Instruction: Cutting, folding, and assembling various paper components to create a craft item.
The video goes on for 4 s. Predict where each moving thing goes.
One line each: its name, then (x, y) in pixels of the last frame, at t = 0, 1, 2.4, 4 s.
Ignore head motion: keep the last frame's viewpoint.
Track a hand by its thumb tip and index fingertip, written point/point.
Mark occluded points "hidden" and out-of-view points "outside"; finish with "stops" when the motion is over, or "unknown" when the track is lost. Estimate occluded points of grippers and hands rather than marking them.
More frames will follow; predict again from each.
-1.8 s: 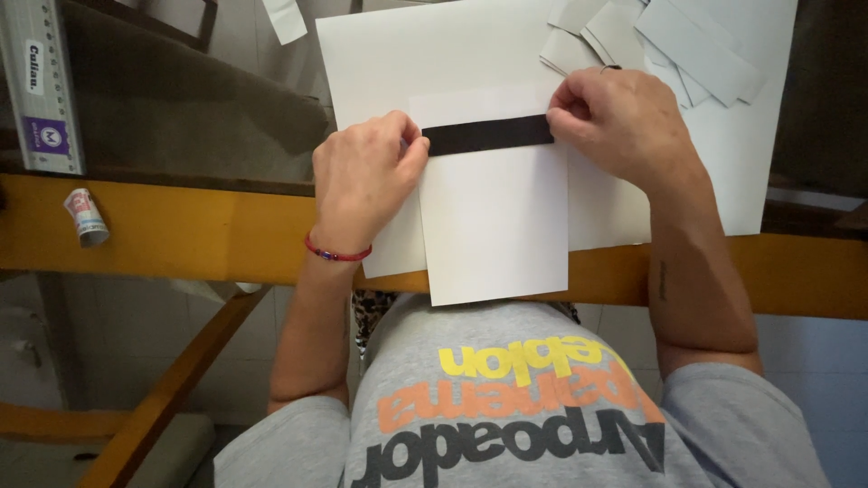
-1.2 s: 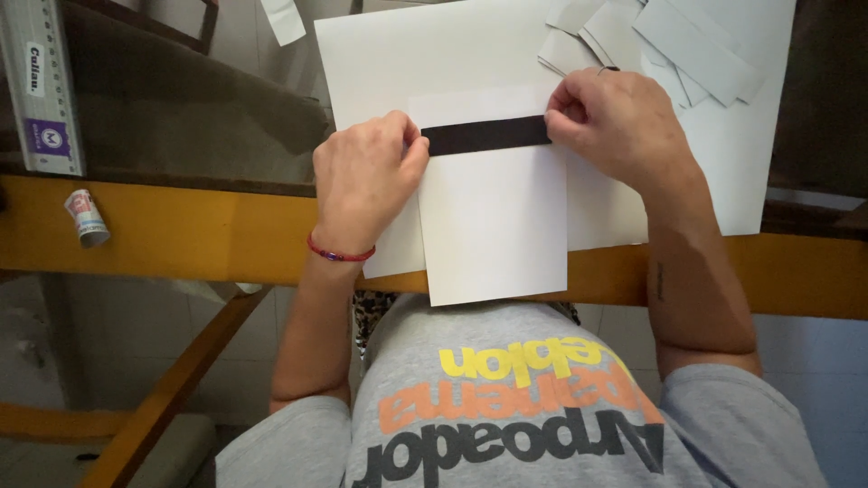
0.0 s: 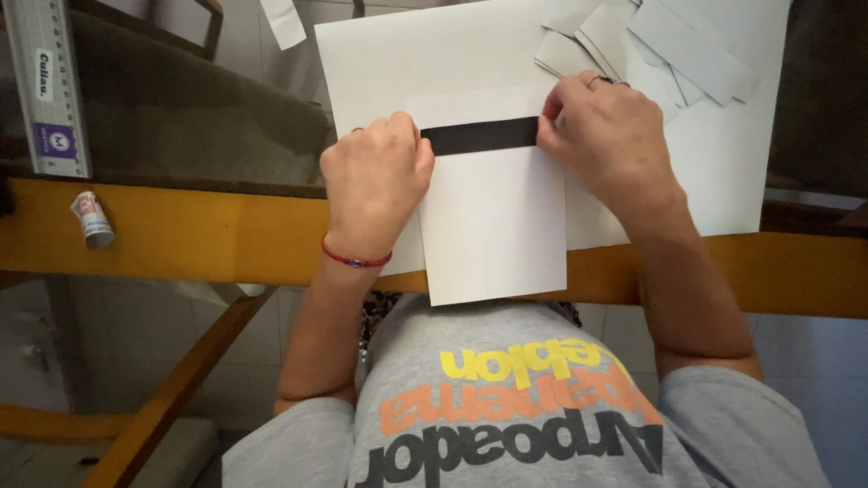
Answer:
white-backed calendar card: (492, 197) (492, 194) (508, 243) hidden
black magnetic strip: (481, 136) (483, 131) (477, 196) hidden
left hand: (410, 137)/(398, 160) (470, 199)/(436, 131) (452, 244)/(473, 230) (540, 125)/(537, 112)
right hand: (553, 115)/(563, 118) (482, 201)/(526, 117) (591, 313)/(560, 302) unknown

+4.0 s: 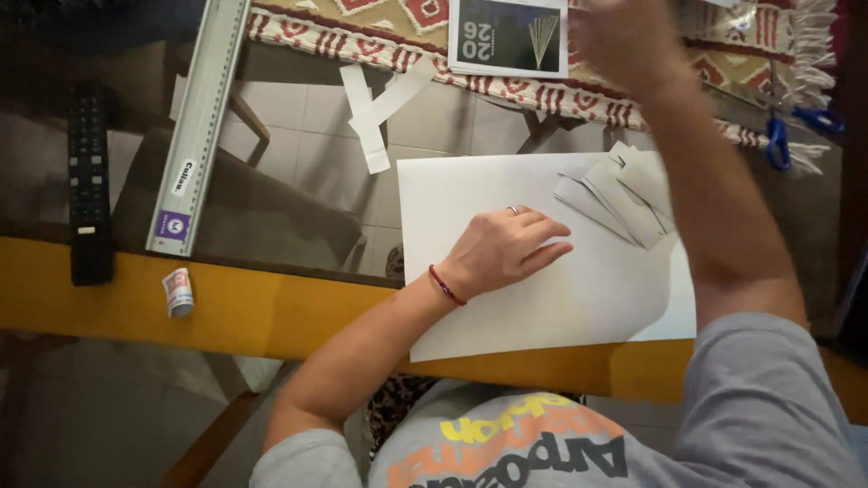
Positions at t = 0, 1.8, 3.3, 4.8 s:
white-backed calendar card: (510, 20) (632, 190) (553, 306) (553, 306)
black magnetic strip: (648, 183) hidden (680, 186) (583, 196)
left hand: (567, 246)/(561, 236) (408, 129)/(424, 164) (513, 165)/(497, 193) (571, 244)/(593, 196)

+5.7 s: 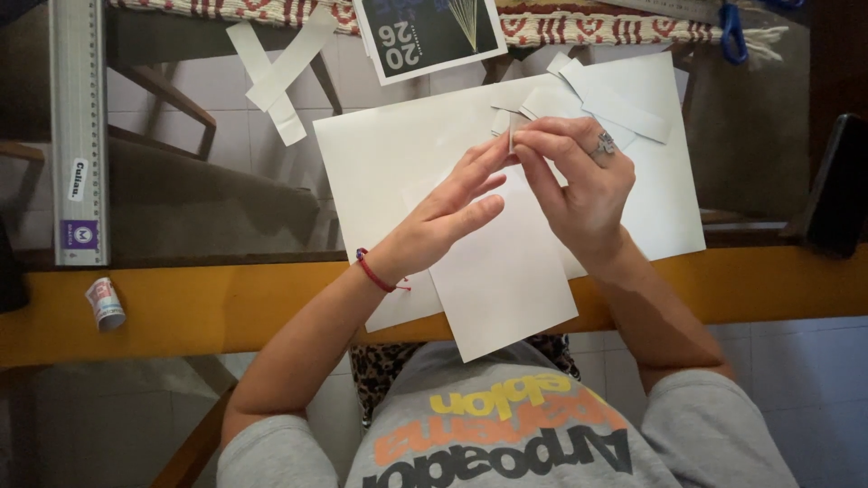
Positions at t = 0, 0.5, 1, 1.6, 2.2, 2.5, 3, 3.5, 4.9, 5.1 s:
black magnetic strip: (511, 134) (514, 139) (512, 135) (512, 138) (512, 137) (513, 137) (517, 138) (487, 156) (474, 211) (499, 256)
white backing paper strip: hidden hidden hidden hidden hidden hidden hidden (497, 144) (246, 87) (246, 87)
left hand: (500, 205)/(516, 133) (512, 215)/(522, 140) (509, 212)/(516, 136) (510, 211)/(518, 134) (510, 212)/(517, 133) (509, 212)/(519, 135) (519, 218)/(522, 137) (480, 169)/(489, 162) (434, 192)/(443, 204) (454, 197)/(466, 209)
right hand: (517, 150)/(520, 134) (516, 147)/(522, 136) (510, 151)/(514, 139) (518, 145)/(518, 137) (512, 152)/(516, 134) (514, 150)/(517, 135) (518, 146)/(520, 136) (522, 118)/(522, 123) (451, 168)/(436, 172) (470, 200)/(464, 192)

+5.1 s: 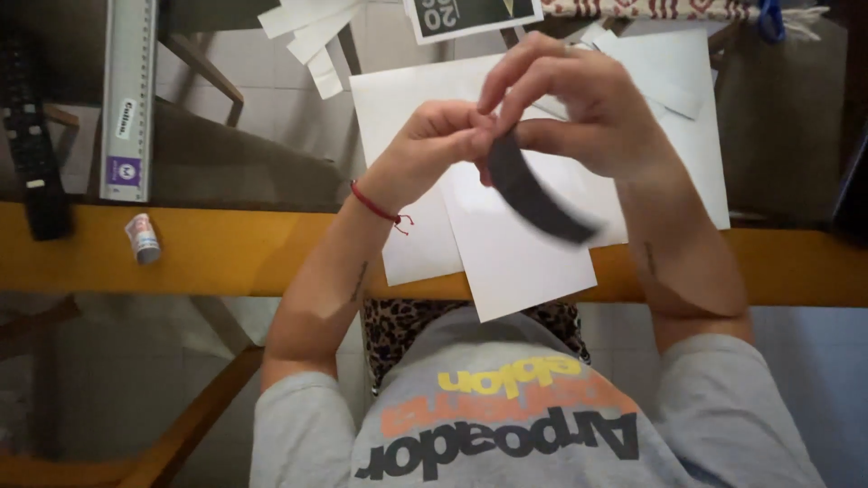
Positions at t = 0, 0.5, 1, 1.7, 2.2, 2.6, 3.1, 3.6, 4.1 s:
white-backed calendar card: (515, 217) (515, 217) (515, 217) (515, 217) (496, 217) stops
black magnetic strip: (529, 197) (533, 160) (519, 203) (506, 232) (491, 180) stops
left hand: (489, 139)/(498, 154) (469, 148)/(469, 156) (464, 215)/(461, 225) (452, 222)/(446, 230) (440, 179)/(424, 193) stops
right hand: (507, 134)/(501, 127) (602, 146)/(598, 139) (575, 185)/(568, 185) (568, 229)/(561, 233) (543, 162)/(552, 167) stops

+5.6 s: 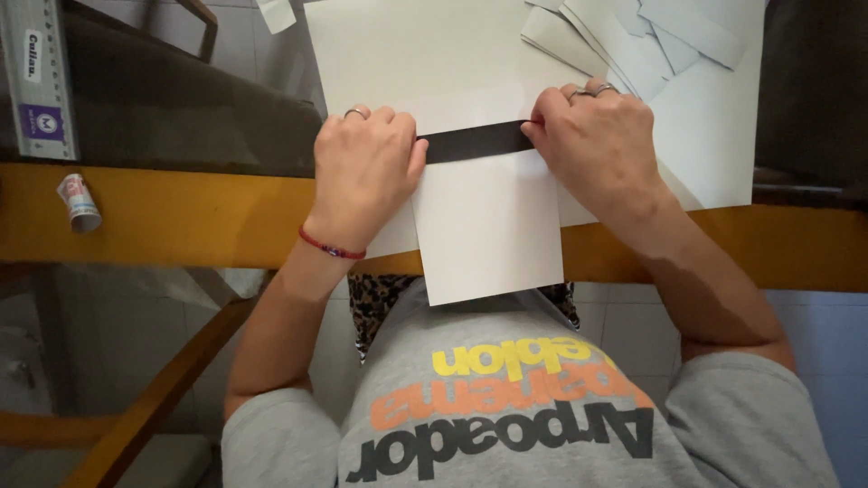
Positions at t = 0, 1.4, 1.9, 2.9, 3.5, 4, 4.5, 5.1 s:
white-backed calendar card: (484, 194) (492, 194) (519, 236) outside hidden hidden hidden hidden
black magnetic strip: (475, 141) (481, 132) (503, 205) hidden hidden hidden hidden hidden
left hand: (420, 140)/(398, 155) (454, 208)/(449, 141) (453, 295)/(482, 230) (451, 18)/(476, 1) (522, 87)/(527, 51) (525, 91)/(529, 55) (524, 90)/(522, 69) outside
right hand: (532, 122)/(556, 123) (463, 275)/(495, 174) (607, 286)/(572, 263) outside unknown

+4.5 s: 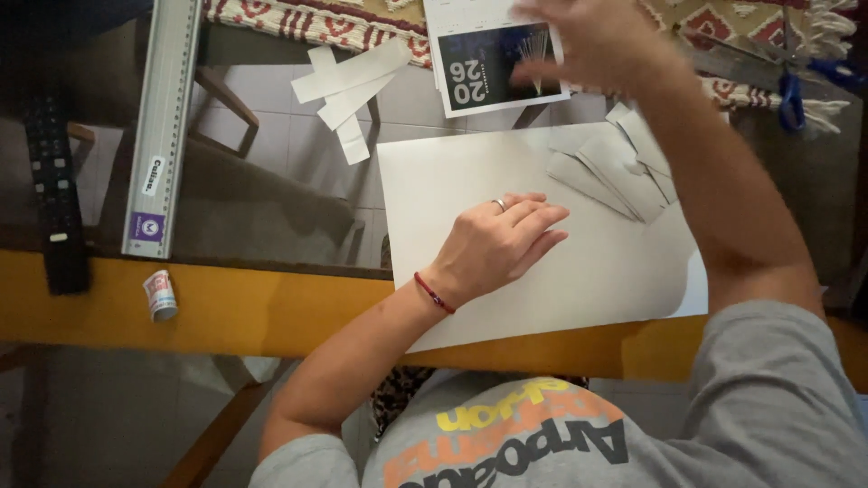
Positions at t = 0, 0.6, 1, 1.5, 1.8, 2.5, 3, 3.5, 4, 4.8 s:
white-backed calendar card: (496, 27) (536, 80) (533, 275) (527, 285) (534, 290) stops
white-backed magnetic strip: hidden hidden hidden (698, 179) (698, 179) (707, 156) (702, 165) (726, 150) (536, 186) (556, 169)
left hand: (561, 234)/(559, 218) (417, 151)/(432, 152) (392, 134)/(418, 128) (437, 142)/(455, 138) (452, 142)/(467, 144) (482, 158)/(492, 163) (486, 161)/(496, 167) (502, 170)/(510, 174) (502, 163)/(514, 152) (522, 199)/(524, 142)
right hand: (517, 78)/(520, 10) (639, 30)/(641, 46) (530, 184)/(513, 185) (501, 199)/(498, 186) (567, 171)/(565, 143) (654, 164)/(682, 137) (683, 145)/(689, 130) (704, 122)/(699, 123) (525, 157)/(524, 141) (529, 151)/(535, 140)

